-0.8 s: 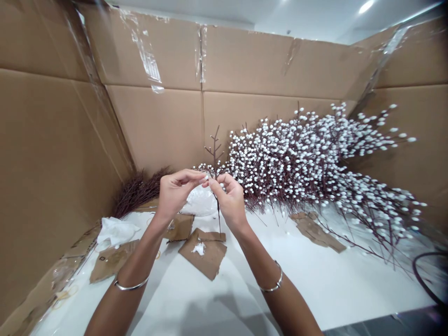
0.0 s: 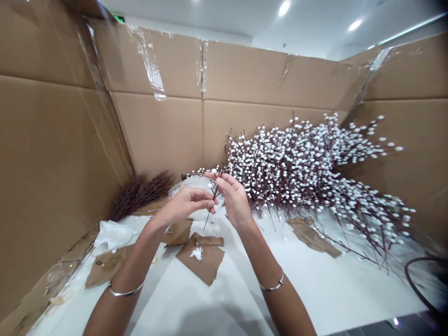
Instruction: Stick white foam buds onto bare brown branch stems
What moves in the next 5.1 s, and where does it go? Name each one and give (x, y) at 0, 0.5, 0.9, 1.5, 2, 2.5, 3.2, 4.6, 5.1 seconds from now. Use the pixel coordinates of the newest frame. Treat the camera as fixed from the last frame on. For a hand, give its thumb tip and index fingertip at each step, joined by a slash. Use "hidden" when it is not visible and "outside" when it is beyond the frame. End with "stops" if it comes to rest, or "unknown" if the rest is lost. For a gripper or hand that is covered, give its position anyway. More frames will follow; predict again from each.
brown branch stem: (216, 189) (217, 188) (217, 188) (219, 182) (217, 180) (218, 178) (217, 179) (216, 181) (219, 180)
left hand: (217, 203)/(217, 211) (210, 200)/(209, 206) (187, 204)/(185, 204) (188, 203)/(185, 204) (204, 180)/(203, 176) (210, 182)/(206, 178) (208, 181)/(206, 176) (210, 182)/(209, 179) (192, 200)/(188, 201)
right hand: (219, 179)/(215, 179) (222, 176)/(221, 180) (222, 176)/(221, 179) (218, 179)/(218, 183) (216, 181)/(216, 186) (215, 182)/(217, 186) (214, 183)/(215, 186) (213, 184)/(215, 188) (217, 181)/(219, 186)

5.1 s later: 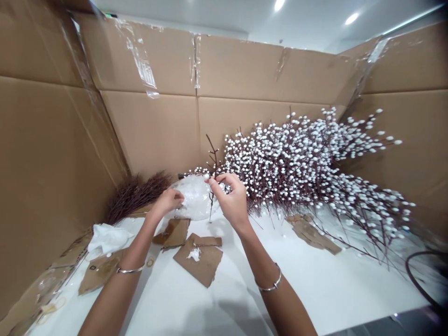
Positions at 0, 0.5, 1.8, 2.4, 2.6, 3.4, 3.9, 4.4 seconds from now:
brown branch stem: (214, 178) (212, 179) (207, 193) (207, 194) (206, 195) (205, 195) (205, 195) (202, 196)
white foam bud: hidden hidden (197, 186) (196, 188) (195, 190) (194, 192) (193, 191) (190, 195)
left hand: (188, 200)/(185, 201) (185, 208)/(185, 204) (199, 180)/(199, 178) (197, 184)/(195, 180) (197, 185)/(195, 182) (194, 187)/(193, 185) (194, 188)/(193, 186) (191, 190)/(191, 189)
right hand: (212, 180)/(214, 185) (208, 183)/(212, 189) (202, 188)/(207, 194) (201, 189)/(207, 195) (200, 190)/(206, 196) (198, 190)/(207, 197) (197, 190)/(205, 196) (195, 193)/(202, 199)

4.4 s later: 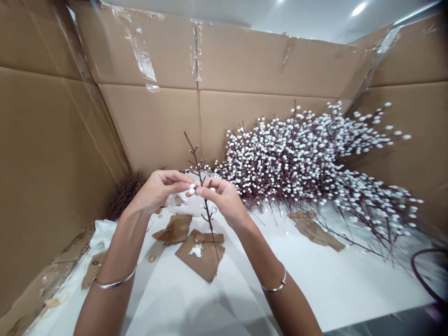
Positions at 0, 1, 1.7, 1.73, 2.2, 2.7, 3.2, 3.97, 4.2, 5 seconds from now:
brown branch stem: (204, 191) (211, 183) (212, 183) (212, 183) (218, 183) (217, 183) (215, 180) (208, 186) (209, 186) (211, 190)
white foam bud: (192, 190) (203, 174) hidden hidden hidden hidden hidden hidden hidden hidden
left hand: (193, 186)/(193, 185) (195, 180)/(200, 182) (212, 203)/(208, 208) (214, 203)/(209, 208) (182, 195)/(182, 197) (185, 206)/(183, 206) (191, 198)/(186, 200) (203, 174)/(201, 170) stops
right hand: (197, 189)/(204, 195) (208, 176)/(208, 181) (220, 169)/(217, 168) (220, 169)/(218, 169) (226, 166)/(225, 169) (222, 168)/(219, 171) (219, 170)/(218, 171) (208, 175)/(205, 181) (209, 176)/(207, 182) (208, 179)/(207, 185)

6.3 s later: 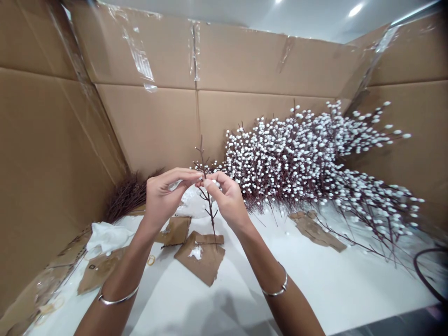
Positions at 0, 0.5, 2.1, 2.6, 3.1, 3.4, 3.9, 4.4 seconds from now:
brown branch stem: (207, 191) (205, 191) (222, 185) (222, 183) (217, 184) (211, 190) (207, 196) (210, 201)
white foam bud: hidden hidden hidden hidden hidden (191, 173) (200, 175) (199, 177)
left hand: (197, 179)/(201, 179) (197, 180)/(201, 178) (186, 193)/(187, 197) (186, 206)/(185, 202) (184, 204)/(181, 205) (190, 176)/(190, 174) (199, 177)/(199, 174) (199, 179)/(198, 175)
right hand: (205, 180)/(204, 185) (205, 180)/(203, 186) (236, 163)/(231, 169) (231, 164)/(225, 169) (219, 170)/(214, 175) (211, 176)/(206, 182) (206, 180)/(203, 186) (207, 181)/(207, 190)

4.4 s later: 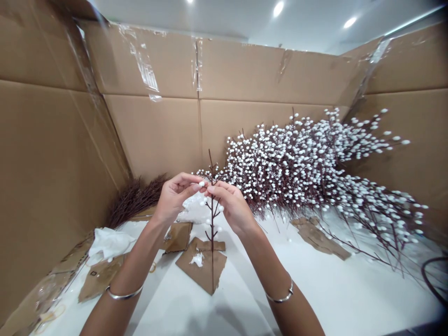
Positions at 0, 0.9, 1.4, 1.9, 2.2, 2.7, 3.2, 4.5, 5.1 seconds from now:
brown branch stem: (212, 207) (216, 207) (214, 205) (212, 202) (211, 201) (214, 193) (216, 190) (206, 202) (208, 206)
left hand: (202, 185)/(200, 182) (198, 185)/(197, 182) (199, 186)/(198, 183) (201, 184)/(200, 181) (203, 184)/(202, 182) (200, 181)/(201, 178) (186, 211)/(184, 210) (197, 184)/(193, 179) (198, 183)/(194, 183)
right hand: (209, 188)/(209, 196) (211, 188)/(211, 198) (210, 188)/(210, 197) (209, 186)/(208, 196) (209, 185)/(207, 195) (215, 179)/(210, 182) (218, 178)/(211, 181) (201, 187)/(195, 195) (200, 189)/(197, 197)

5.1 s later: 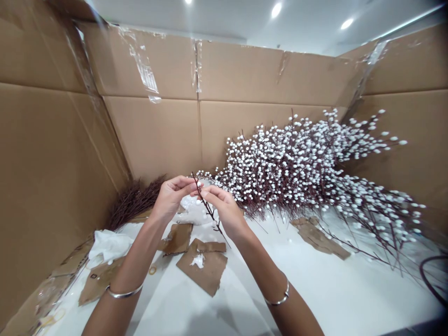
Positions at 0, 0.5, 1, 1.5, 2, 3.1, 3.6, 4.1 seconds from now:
brown branch stem: (209, 208) (211, 211) (209, 211) (209, 211) (215, 201) (211, 190) stops
white foam bud: hidden hidden hidden hidden hidden (196, 179) (204, 182) (205, 182)
left hand: (198, 185)/(195, 184) (198, 187)/(195, 183) (197, 188)/(194, 185) (198, 189)/(195, 187) (186, 206)/(185, 206) (195, 182)/(193, 179) (204, 185)/(202, 181) (205, 186)/(203, 182)
right hand: (201, 191)/(198, 199) (203, 193)/(200, 200) (201, 192)/(199, 200) (201, 192)/(197, 199) (210, 185)/(205, 191) (212, 187)/(207, 192) (212, 187)/(210, 194) (213, 187)/(211, 194)

